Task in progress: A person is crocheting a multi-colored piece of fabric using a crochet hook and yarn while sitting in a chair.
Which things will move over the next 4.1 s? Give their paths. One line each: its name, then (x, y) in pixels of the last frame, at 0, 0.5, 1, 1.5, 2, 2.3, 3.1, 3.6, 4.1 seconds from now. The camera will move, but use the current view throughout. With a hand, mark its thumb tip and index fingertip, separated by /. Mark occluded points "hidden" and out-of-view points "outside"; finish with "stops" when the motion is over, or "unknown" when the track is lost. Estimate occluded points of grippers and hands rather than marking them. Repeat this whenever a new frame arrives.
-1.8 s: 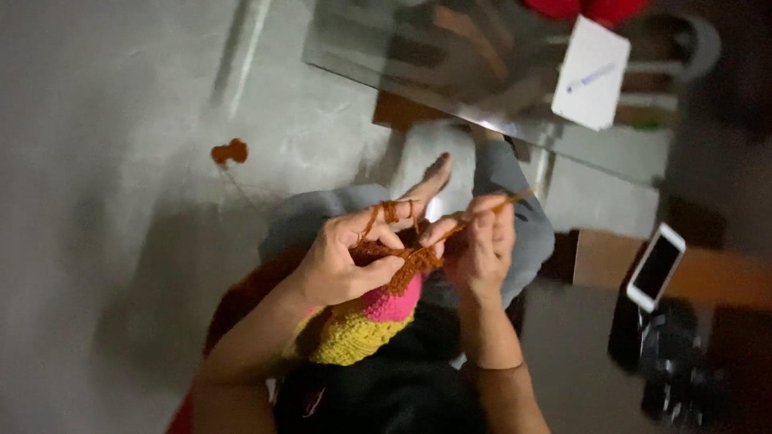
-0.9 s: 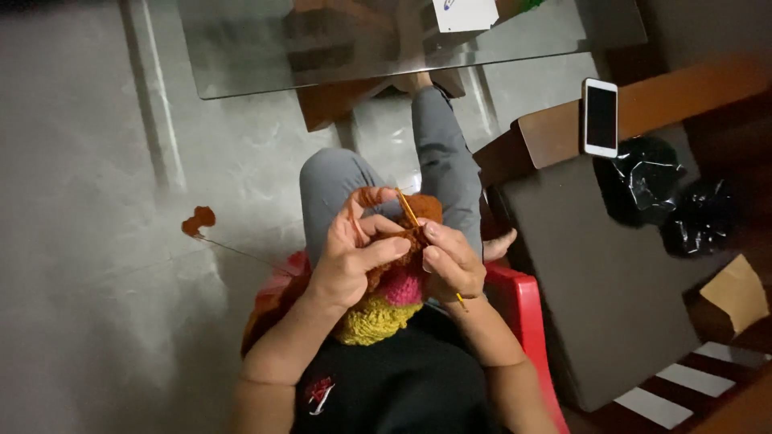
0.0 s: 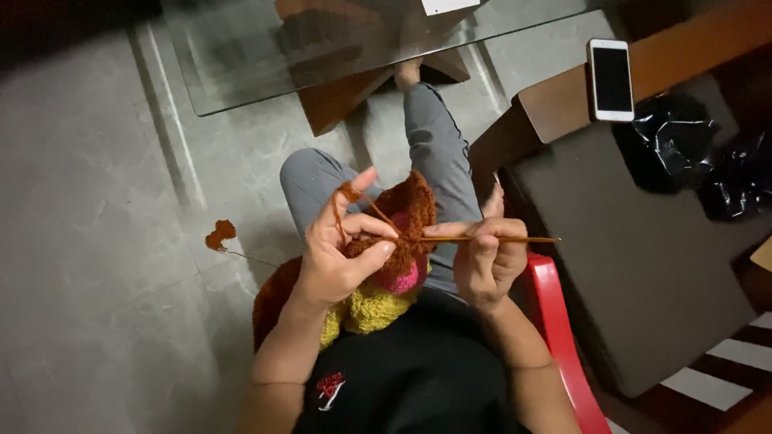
gold crochet hook: (480, 239) (427, 239) (423, 251) (443, 270) (460, 252) (490, 248) (442, 256) (428, 261) (431, 264)
brown, pink and yellow crocheted fabric: (381, 275) (386, 279) (380, 287) (377, 287) (380, 287) (380, 285) (381, 284) (361, 286) (363, 284)
left hand: (393, 250)/(368, 174) (400, 240)/(374, 172) (406, 249)/(365, 169) (394, 237)/(349, 165) (406, 251)/(359, 165) (401, 249)/(366, 166) (378, 213)/(362, 188) (329, 208)/(311, 170) (318, 233)/(345, 242)
right hand: (492, 245)/(467, 240) (427, 248)/(417, 239) (418, 261)/(406, 246) (428, 276)/(423, 267) (471, 257)/(462, 249) (491, 249)/(483, 247) (423, 250)/(419, 250) (432, 288)/(418, 264) (422, 272)/(421, 259)

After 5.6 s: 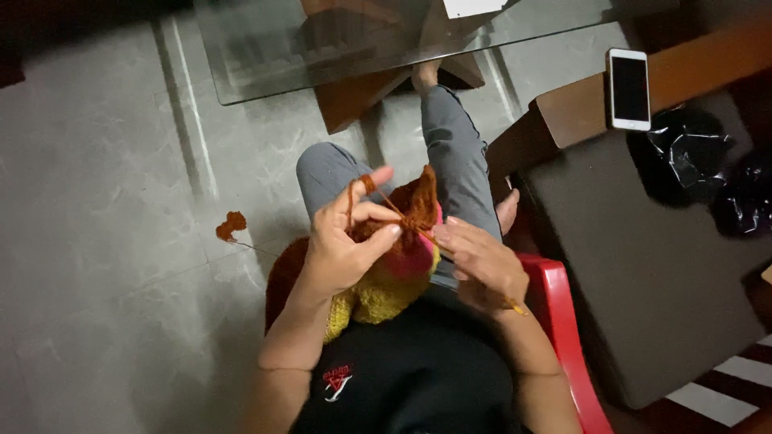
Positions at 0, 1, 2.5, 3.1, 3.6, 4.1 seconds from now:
gold crochet hook: (464, 265) (472, 233) (441, 236) (465, 250) (494, 267) (480, 210)
left hand: (404, 231)/(390, 169) (400, 217)/(360, 142) (423, 239)/(370, 155) (416, 229)/(366, 148) (409, 237)/(389, 165) (426, 237)/(383, 147)
right hand: (450, 272)/(445, 257) (481, 236)/(473, 230) (425, 232)/(420, 230) (459, 259)/(448, 236) (491, 270)/(480, 262) (489, 211)/(474, 208)

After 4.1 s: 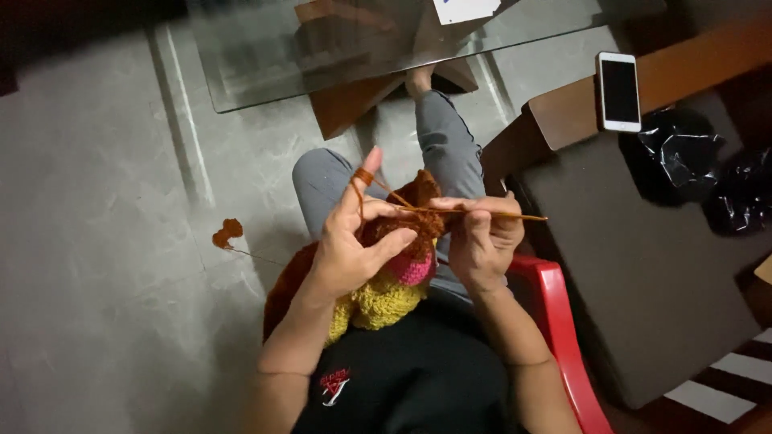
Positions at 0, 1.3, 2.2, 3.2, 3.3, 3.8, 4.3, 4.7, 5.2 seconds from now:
gold crochet hook: (473, 212) (467, 273) (483, 252) (476, 241) (473, 242) (469, 230) (466, 214) (478, 205) (477, 195)
brown, pink and yellow crocheted fabric: (386, 277) (374, 282) (377, 281) (385, 273) (385, 274) (387, 276) (389, 274) (372, 271) (368, 269)
left hand: (420, 239)/(375, 151) (386, 246)/(386, 178) (401, 235)/(386, 175) (410, 216)/(406, 200) (411, 216)/(408, 200) (417, 221)/(414, 202) (389, 193)/(351, 144) (295, 166)/(304, 166) (126, 170)/(163, 177)
right hand: (481, 213)/(467, 211) (450, 282)/(443, 269) (475, 265)/(477, 253) (471, 242)/(470, 235) (468, 242)/(467, 234) (467, 233)/(461, 227) (475, 221)/(459, 206) (496, 204)/(473, 198) (483, 194)/(472, 185)

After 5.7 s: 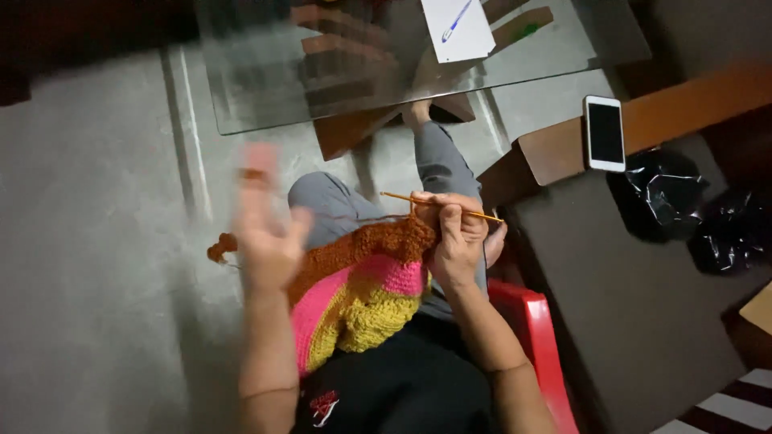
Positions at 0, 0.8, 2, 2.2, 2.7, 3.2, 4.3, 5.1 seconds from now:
gold crochet hook: (442, 206) (416, 215) (425, 279) (435, 278) (615, 405) (505, 223) (555, 258) (553, 269)
brown, pink and yellow crocheted fabric: (359, 289) (346, 278) (345, 316) (358, 306) (424, 352) (433, 282) (463, 291) (450, 314)
left hand: (309, 206)/(266, 162) (327, 215)/(324, 169) (353, 222)/(335, 201) (339, 256)/(339, 269) (356, 230)/(370, 258) (441, 205)/(406, 154) (502, 276)/(486, 209) (491, 301)/(463, 226)
right hand: (452, 202)/(434, 200) (412, 211)/(400, 209) (415, 279)/(407, 261) (430, 281)/(421, 268) (573, 355)/(567, 333) (514, 227)/(502, 215) (578, 259)/(554, 256) (571, 276)/(550, 264)

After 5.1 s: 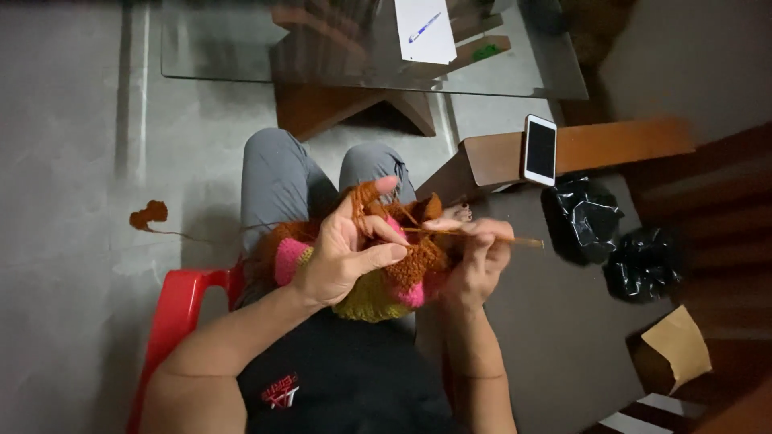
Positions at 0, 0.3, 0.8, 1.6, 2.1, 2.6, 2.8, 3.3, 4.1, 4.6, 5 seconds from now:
gold crochet hook: (473, 235) (458, 245) (475, 230) (442, 269) (463, 255) (477, 239) (477, 246) (435, 242) (448, 253) (466, 267) (480, 286)
brown, pink and yellow crocheted fabric: (368, 268) (368, 271) (374, 276) (375, 280) (372, 284) (377, 272) (380, 282) (373, 281) (373, 281) (384, 280) (388, 279)
left hand: (409, 254)/(394, 181) (414, 251)/(400, 183) (407, 256)/(405, 203) (404, 251)/(402, 201) (422, 260)/(419, 224) (380, 216)/(365, 239) (417, 282)/(416, 168) (431, 252)/(401, 162) (432, 256)/(418, 187) (424, 251)/(426, 187) (406, 252)/(421, 198)
right hand: (488, 240)/(471, 233) (453, 259)/(446, 245) (505, 227)/(480, 225) (452, 297)/(432, 263) (481, 266)/(464, 251) (502, 235)/(478, 236) (503, 248)/(477, 243) (420, 262)/(431, 254) (436, 255)/(441, 253) (460, 273)/(448, 259) (477, 302)/(466, 279)

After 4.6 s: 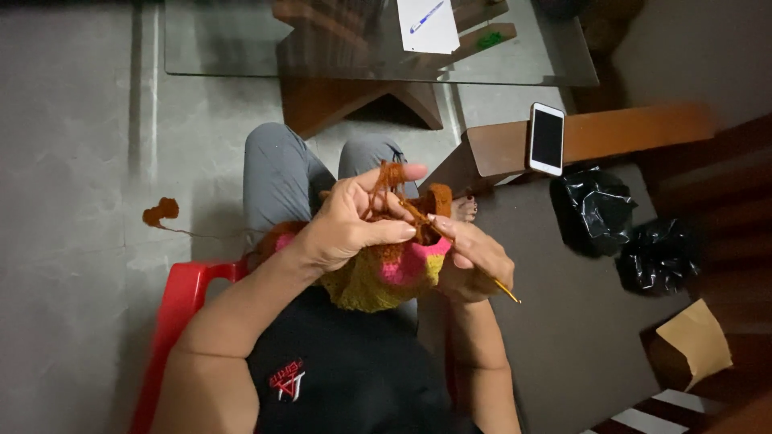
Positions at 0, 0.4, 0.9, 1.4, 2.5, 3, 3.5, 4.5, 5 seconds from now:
gold crochet hook: (462, 251) (476, 270) (489, 269) (488, 260) (477, 212) (484, 211) (491, 213) (489, 228) (482, 221)
left hand: (419, 235)/(422, 171) (400, 236)/(416, 182) (392, 243)/(409, 207) (390, 235)/(411, 199) (333, 184)/(368, 142) (433, 232)/(406, 136) (424, 238)/(416, 145) (404, 245)/(436, 169) (420, 242)/(402, 137)
right hand: (455, 256)/(444, 243) (472, 286)/(463, 264) (508, 284)/(490, 266) (504, 271)/(490, 255) (502, 208)/(482, 209) (509, 210)/(485, 209) (521, 216)/(499, 206) (517, 230)/(494, 222) (500, 226)/(479, 219)

